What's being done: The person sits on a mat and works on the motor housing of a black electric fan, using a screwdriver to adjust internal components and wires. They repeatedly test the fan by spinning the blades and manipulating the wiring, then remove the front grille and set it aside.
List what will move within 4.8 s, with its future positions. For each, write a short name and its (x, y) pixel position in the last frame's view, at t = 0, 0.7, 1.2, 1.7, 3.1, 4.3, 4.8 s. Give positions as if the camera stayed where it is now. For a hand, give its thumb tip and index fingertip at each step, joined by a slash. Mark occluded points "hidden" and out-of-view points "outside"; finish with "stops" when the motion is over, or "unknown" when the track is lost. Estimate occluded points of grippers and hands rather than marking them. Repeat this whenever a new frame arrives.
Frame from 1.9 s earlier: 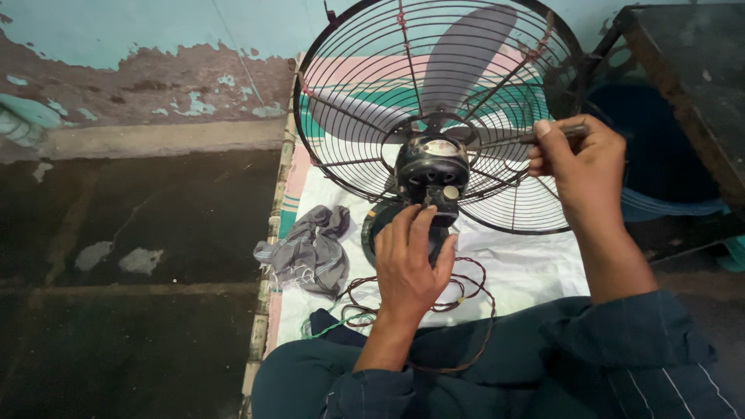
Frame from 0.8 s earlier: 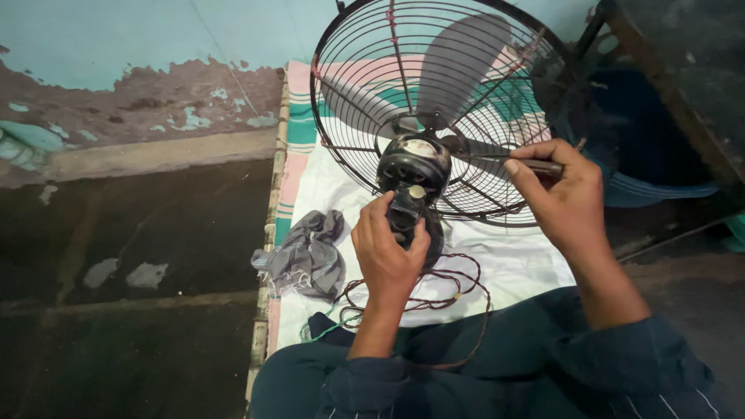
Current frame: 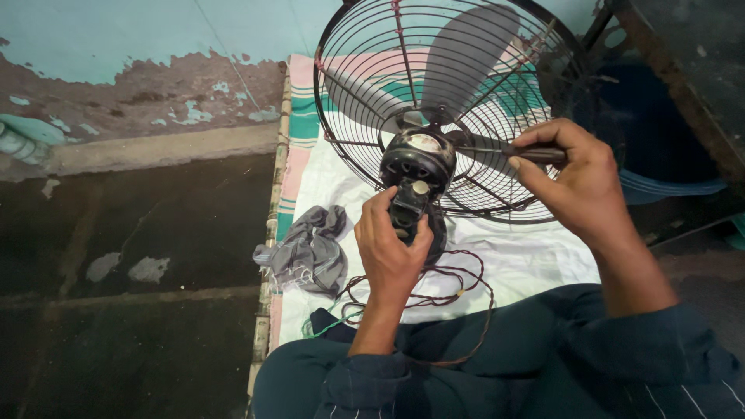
black electric table fan: (419, 158) (418, 158) (418, 158) (418, 156) (419, 156) (440, 148) (444, 146)
dark-handled screwdriver: (514, 152) (516, 152) (521, 161) (513, 238) (501, 245) (387, 268) (435, 269)
left hand: (425, 218)/(393, 188) (425, 218)/(391, 188) (423, 218)/(391, 187) (420, 220)/(390, 189) (440, 221)/(403, 201) (420, 246)/(408, 245) (412, 225)/(399, 201)
right hand: (509, 162)/(518, 143) (506, 153)/(512, 146) (513, 174)/(517, 160) (484, 238)/(488, 228) (481, 241)/(488, 234) (425, 267)/(418, 265) (463, 260)/(459, 259)

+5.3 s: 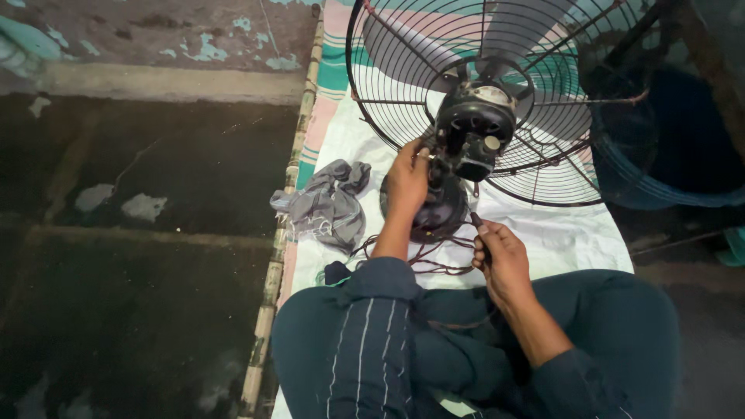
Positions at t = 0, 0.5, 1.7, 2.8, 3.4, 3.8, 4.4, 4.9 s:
black electric table fan: (478, 114) (480, 117) (464, 117) (442, 114) (443, 120) (436, 132) (458, 129) (461, 133)
dark-handled screwdriver: (476, 221) (472, 221) (488, 218) (487, 249) stops
left hand: (425, 151)/(419, 140) (435, 147)/(425, 158) (428, 195)/(414, 204) (417, 232)/(409, 231) (447, 179)/(425, 153) (464, 176)/(436, 151) (460, 165)/(446, 146) (456, 166)/(447, 157)
right hand: (482, 229)/(478, 227) (479, 230)/(473, 227) (493, 226)/(492, 222) (511, 230)/(520, 218) (516, 196)/(523, 191) (521, 173)/(519, 170) (534, 173)/(547, 156) (535, 176)/(552, 163)

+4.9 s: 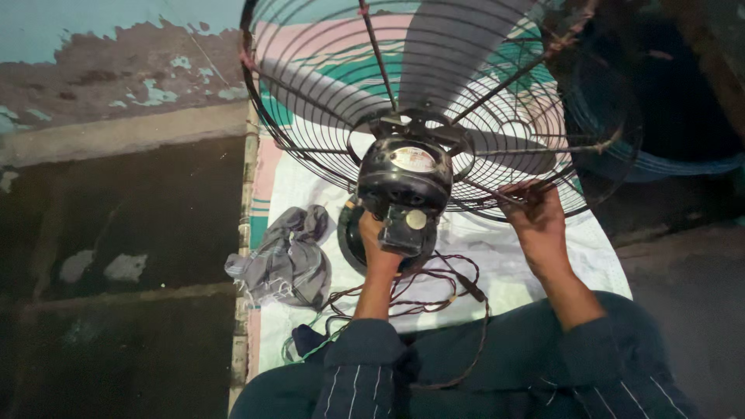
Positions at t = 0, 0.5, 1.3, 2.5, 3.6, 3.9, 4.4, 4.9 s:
black electric table fan: (406, 175) (394, 158) (400, 158) (403, 180) (403, 180) (403, 180) (403, 180) (401, 171)
left hand: (409, 210)/(398, 200) (396, 216)/(392, 205) (402, 206)/(393, 189) (328, 351)/(305, 336) (330, 355)/(304, 351) (332, 354)/(304, 348) (330, 349)/(301, 337) (374, 261)/(352, 236)
right hand: (505, 205)/(520, 188) (508, 247)/(528, 230) (489, 266)/(505, 247) (537, 304)/(552, 286) (559, 303)/(576, 292) (550, 303)/(565, 289) (537, 292)/(551, 270) (527, 252)/(527, 237)

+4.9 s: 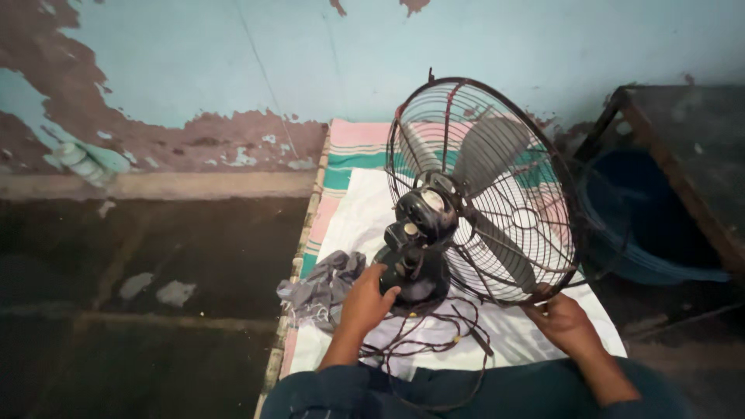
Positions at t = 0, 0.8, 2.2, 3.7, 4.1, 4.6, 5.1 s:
left hand: (397, 287)/(382, 265) (389, 304)/(377, 288) (382, 326)/(370, 312) (429, 248)/(421, 241) (428, 253)/(424, 247) stops
right hand: (528, 306)/(529, 294) (517, 328)/(524, 317) (519, 346)/(529, 335) (535, 305)/(531, 282) (521, 316)/(525, 313) (526, 318)/(532, 305) (511, 326)/(517, 285)

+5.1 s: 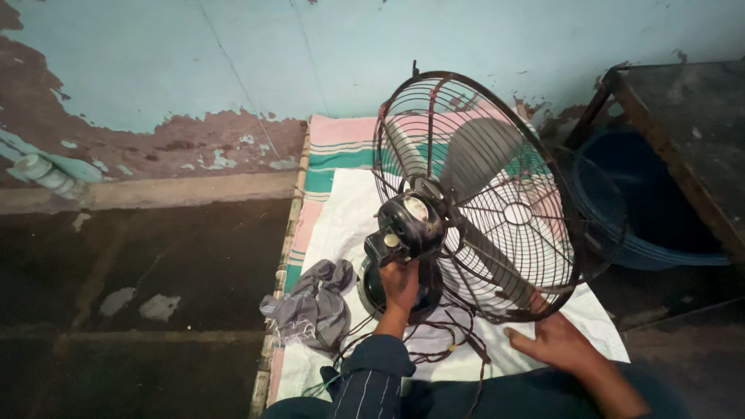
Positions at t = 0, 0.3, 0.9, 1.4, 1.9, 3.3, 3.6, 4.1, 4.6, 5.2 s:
black electric table fan: (412, 221) (410, 226) (414, 214) (419, 214) (414, 227) (420, 208) (420, 208) (426, 220) (428, 228) (418, 233)
left hand: (415, 259)/(413, 256) (414, 256)/(409, 244) (414, 257)/(415, 251) (412, 251)/(413, 238) (397, 287)/(392, 256) (377, 330)/(367, 309) (390, 279)/(374, 254) (410, 260)/(402, 247) (410, 255)/(403, 240) (419, 276)/(417, 264)
right hand: (509, 333)/(512, 288) (499, 345)/(492, 305) (450, 370)/(449, 348) (409, 363)/(419, 341) (397, 379)/(436, 309) (523, 332)/(531, 307) (511, 305)/(514, 286) (542, 172)/(543, 110) (546, 166)/(523, 138) (548, 187)/(520, 158)

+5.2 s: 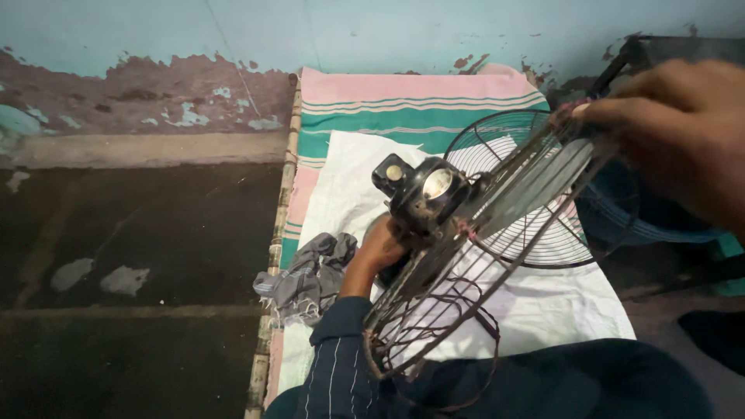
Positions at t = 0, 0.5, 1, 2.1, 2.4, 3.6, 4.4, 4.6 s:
black electric table fan: (432, 197) (454, 197) (469, 217) (430, 194) stops
left hand: (426, 243)/(422, 230) (402, 238)/(393, 196) (302, 282)/(279, 246) (435, 379)/(416, 355) (436, 387)/(418, 356) (436, 393)/(418, 357) (473, 366)/(511, 321) (434, 351)/(474, 309)
right hand: (617, 148)/(595, 111) (637, 181)/(614, 140) (633, 188)/(632, 140) (523, 275)/(536, 254) (500, 323)/(496, 300) (496, 337)/(490, 313) (567, 298)/(606, 255) (562, 284)/(587, 242)

